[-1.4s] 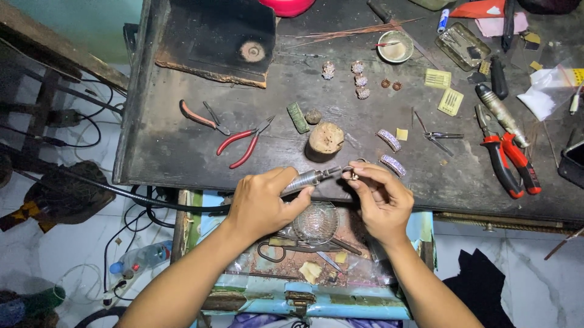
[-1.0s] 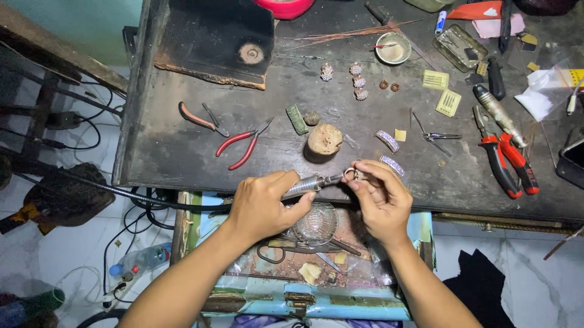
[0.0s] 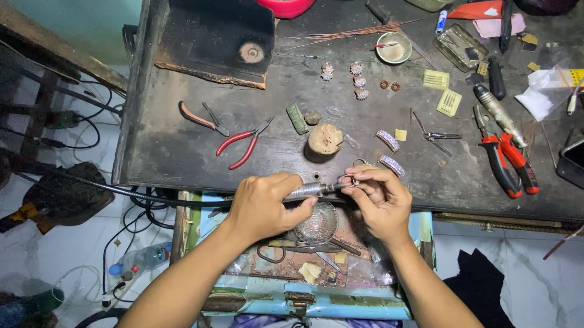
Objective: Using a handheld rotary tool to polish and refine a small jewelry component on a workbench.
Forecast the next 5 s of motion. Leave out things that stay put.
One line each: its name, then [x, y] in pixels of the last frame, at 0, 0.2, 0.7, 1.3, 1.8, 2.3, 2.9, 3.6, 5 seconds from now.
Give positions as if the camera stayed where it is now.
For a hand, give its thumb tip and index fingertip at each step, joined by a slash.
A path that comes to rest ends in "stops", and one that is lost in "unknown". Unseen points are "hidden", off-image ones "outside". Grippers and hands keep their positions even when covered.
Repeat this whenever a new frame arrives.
right hand: [349, 186]/[358, 177] [349, 186]/[357, 178] [350, 186]/[356, 175] [349, 187]/[355, 171] [350, 185]/[355, 166] [349, 187]/[354, 169] [350, 186]/[354, 171] [349, 186]/[354, 173] [346, 189]/[354, 177]

